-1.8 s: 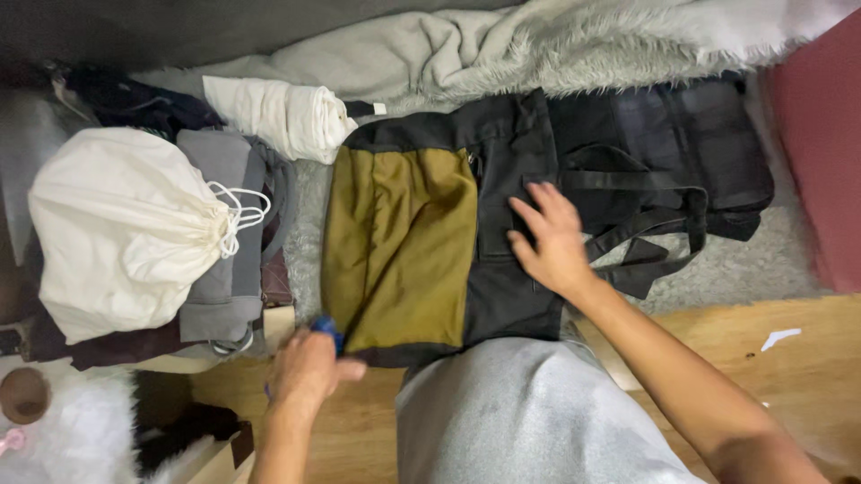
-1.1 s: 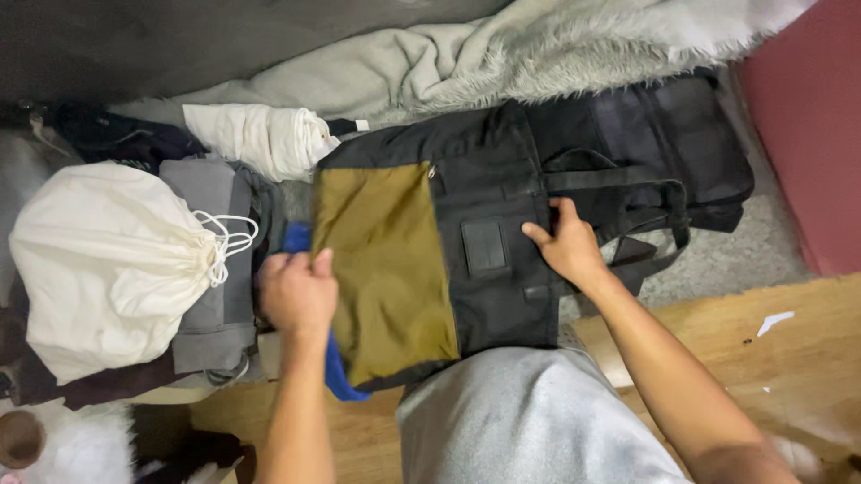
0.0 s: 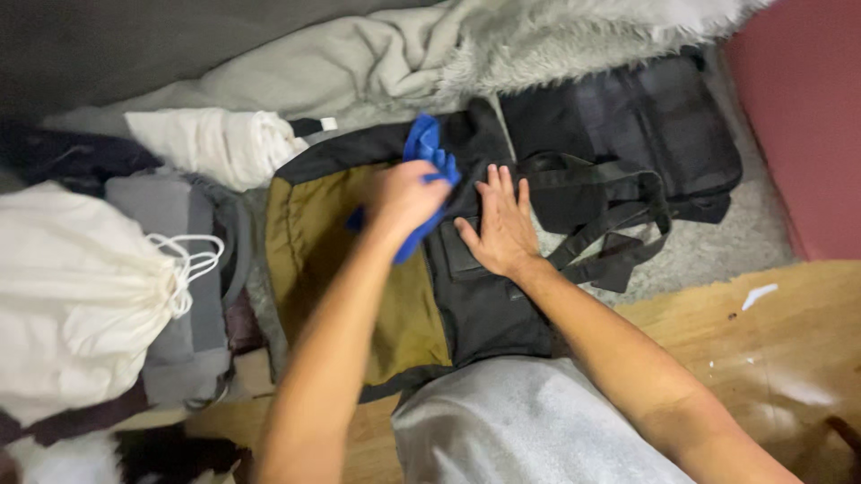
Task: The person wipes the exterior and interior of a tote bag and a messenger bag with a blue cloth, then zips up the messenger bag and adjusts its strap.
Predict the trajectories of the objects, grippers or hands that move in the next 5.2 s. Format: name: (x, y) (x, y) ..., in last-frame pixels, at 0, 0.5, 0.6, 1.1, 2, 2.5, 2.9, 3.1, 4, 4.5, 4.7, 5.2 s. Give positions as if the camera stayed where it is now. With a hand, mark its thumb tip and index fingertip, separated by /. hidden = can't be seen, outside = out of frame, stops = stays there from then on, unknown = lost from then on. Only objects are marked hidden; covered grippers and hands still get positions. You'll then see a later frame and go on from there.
olive and black tote bag: (410, 255) (410, 255) (410, 255) (413, 236) (421, 212) (414, 223) (414, 222) (416, 219) (420, 225) (421, 218) (419, 219) (412, 222)
blue cloth: (421, 175) (237, 260) (237, 260) (237, 260) (245, 216) (428, 261) (315, 238) (442, 270) (484, 238) (500, 271) (313, 255) (259, 251)
left hand: (440, 184)/(433, 176) (318, 366)/(332, 333) (306, 382)/(329, 342) (273, 330)/(266, 308) (284, 236)/(267, 214) (470, 294)/(459, 263) (382, 280)/(361, 269) (432, 295)/(413, 279) (523, 238)/(524, 233) (516, 309)/(520, 291) (352, 281)/(352, 279) (297, 281)/(268, 278)
right hand: (458, 224)/(481, 182) (509, 252)/(492, 233) (530, 278)/(503, 260) (535, 266)/(530, 243) (513, 210)/(553, 170) (515, 266)/(523, 225) (518, 232)/(542, 219) (526, 219)/(547, 211) (548, 215)/(547, 213) (551, 215)/(550, 213) (550, 214)/(550, 213) (539, 213)/(542, 211)

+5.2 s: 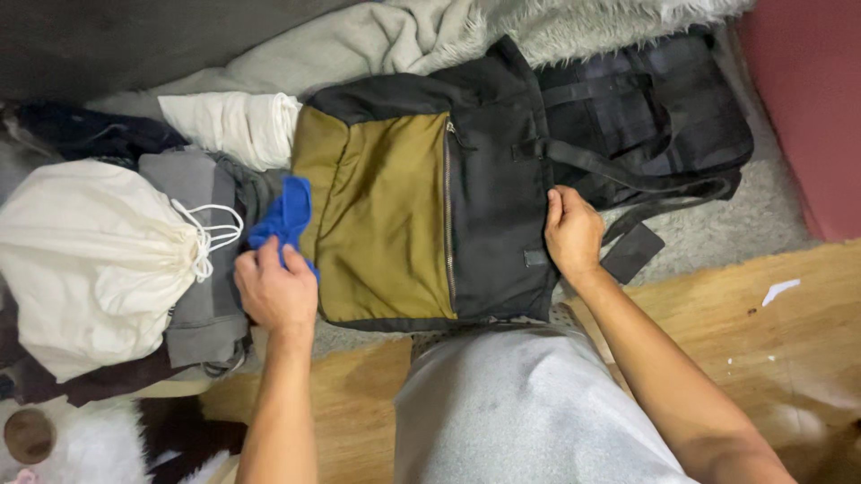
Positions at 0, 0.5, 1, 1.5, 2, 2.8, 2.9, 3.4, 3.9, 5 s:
blue cloth: (285, 219) (292, 263) (405, 251) stops
white drawstring dust bag: (91, 265) (91, 265) (91, 265) (93, 255) (94, 266) (38, 295) (52, 288) (265, 218) (461, 186) (480, 179)
small flat dark gray pouch: (632, 253) (632, 253) (617, 252) (522, 219) (245, 276) (229, 293) (242, 295) (549, 243) (551, 268) (535, 324)
left hand: (319, 250)/(292, 246) (338, 269)/(309, 273) (312, 223)/(311, 220) (198, 246)/(179, 243) (200, 266)/(175, 268) (203, 288)/(126, 255) (182, 276)/(139, 250) (166, 164)/(111, 146) (417, 208)/(426, 183) (470, 241)/(469, 217)
right hand: (554, 193)/(557, 192) (535, 208)/(555, 178) (622, 238)/(664, 219) (530, 205)/(546, 200) (228, 254)/(231, 245) (218, 240)/(210, 243) (230, 238)/(222, 238) (518, 144)/(510, 115) (517, 168)/(519, 166) (479, 241)/(484, 231)

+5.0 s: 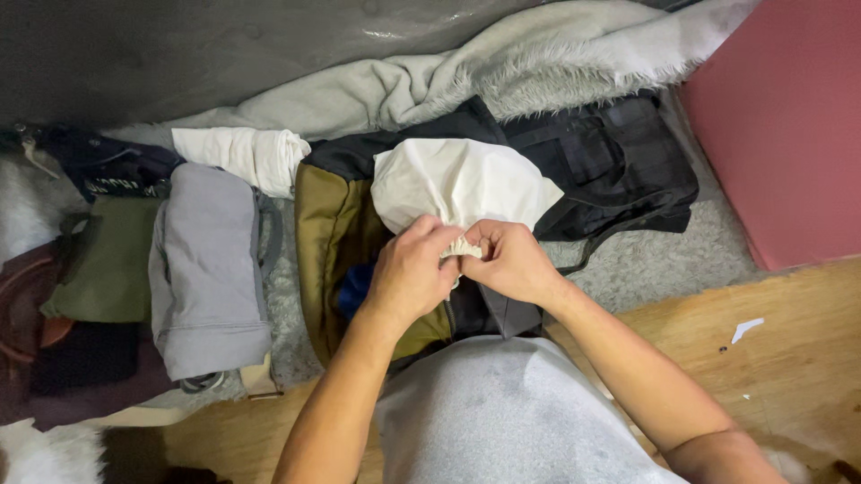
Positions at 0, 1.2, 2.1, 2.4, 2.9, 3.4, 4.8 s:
small flat dark gray pouch: (511, 311) (456, 253) hidden hidden hidden hidden hidden
left hand: (455, 255)/(454, 233) (403, 236)/(408, 167) (404, 247)/(383, 226) (394, 227)/(384, 211) (394, 231)/(384, 217) (273, 201)/(258, 193) (411, 208)/(403, 222)
right hand: (464, 258)/(469, 251) (418, 219)/(400, 208) (496, 218)/(487, 199) (510, 200)/(508, 179) (501, 214)/(505, 226) (643, 169)/(655, 165) (479, 222)/(495, 221)

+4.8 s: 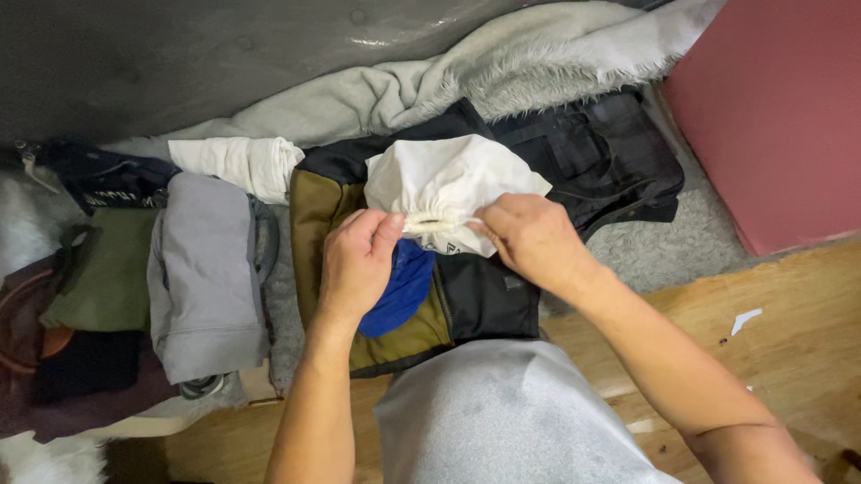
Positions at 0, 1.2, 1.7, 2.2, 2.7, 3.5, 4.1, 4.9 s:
white drawstring dust bag: (451, 191) (455, 198) (460, 208) (463, 198) (467, 204) (473, 204) (471, 204) (463, 206)
left hand: (401, 215)/(394, 229) (449, 261)/(440, 264) (490, 183)/(480, 181) (490, 222)/(483, 201) (410, 250)/(405, 253) (428, 180)/(424, 184) (433, 189)/(451, 201) (452, 206)/(459, 193)
right hand: (470, 226)/(486, 225) (453, 278)/(442, 261) (488, 217)/(501, 211) (507, 204)/(498, 224) (509, 188)/(501, 210) (504, 225)/(505, 229) (485, 220)/(484, 230) (471, 216)/(466, 206)

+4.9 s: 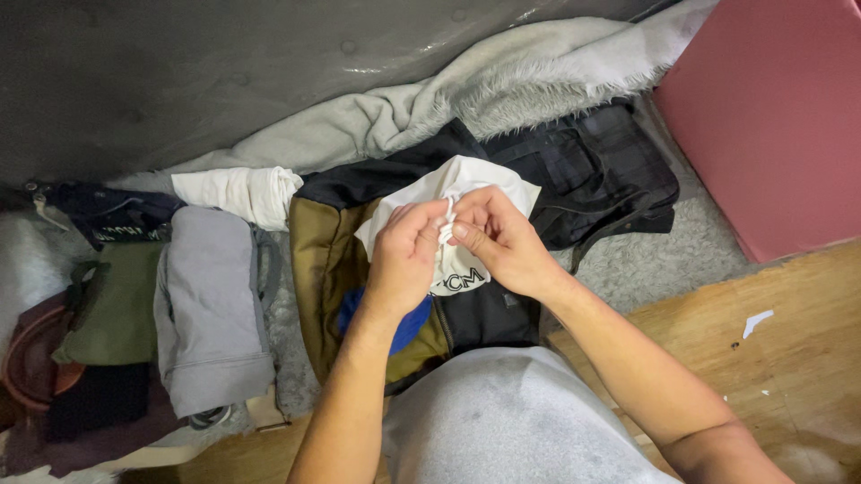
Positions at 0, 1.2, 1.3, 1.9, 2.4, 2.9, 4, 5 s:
left hand: (439, 219)/(446, 207) (449, 237)/(464, 220) (451, 239)/(465, 223) (447, 219)/(448, 209) (466, 243)/(462, 219) (446, 232)/(448, 227) (449, 233)/(448, 220) (421, 253)/(414, 257)
right hand: (459, 229)/(454, 219) (475, 225)/(463, 220) (477, 230)/(462, 221) (461, 239)/(461, 233) (472, 233)/(473, 225) (463, 239)/(465, 228) (476, 233)/(465, 221) (480, 235)/(495, 233)

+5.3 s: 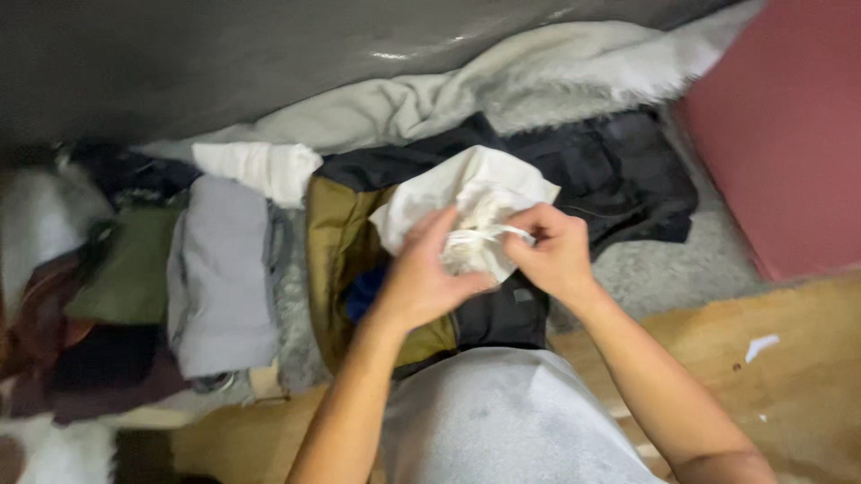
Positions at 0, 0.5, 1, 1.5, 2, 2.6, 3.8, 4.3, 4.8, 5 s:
olive and black tote bag: (424, 262) (424, 262) (424, 262) (424, 262) (424, 262) (429, 252) (160, 261) (199, 258) stops
blue cloth: (365, 294) (365, 294) (365, 294) (409, 248) (366, 232) (356, 262) (13, 262) (413, 246) (400, 247) (399, 272)
white drawstring dust bag: (464, 212) (411, 237) (96, 259) (124, 314) (124, 314) (124, 314) hidden hidden hidden hidden
dark plaid messenger bag: (608, 177) (608, 177) (608, 177) (608, 177) (608, 177) (608, 177) (608, 177) (608, 177) (569, 210) (509, 234)
left hand: (471, 266)/(450, 218) (364, 243)/(346, 226) (75, 284)/(29, 267) (408, 297)/(396, 277) (366, 277)/(360, 263) (365, 276)/(305, 268) outside (451, 274)/(422, 252) (414, 272)/(405, 247) (382, 245)/(360, 218)
right hand: (507, 237)/(510, 231) (484, 208)/(433, 219) (349, 257)/(355, 211) (492, 247)/(504, 212) (494, 249)/(505, 213) (529, 258)/(560, 262) (268, 274)/(283, 243) (533, 244)/(569, 189) (551, 305)/(564, 251) (570, 342)/(570, 291)

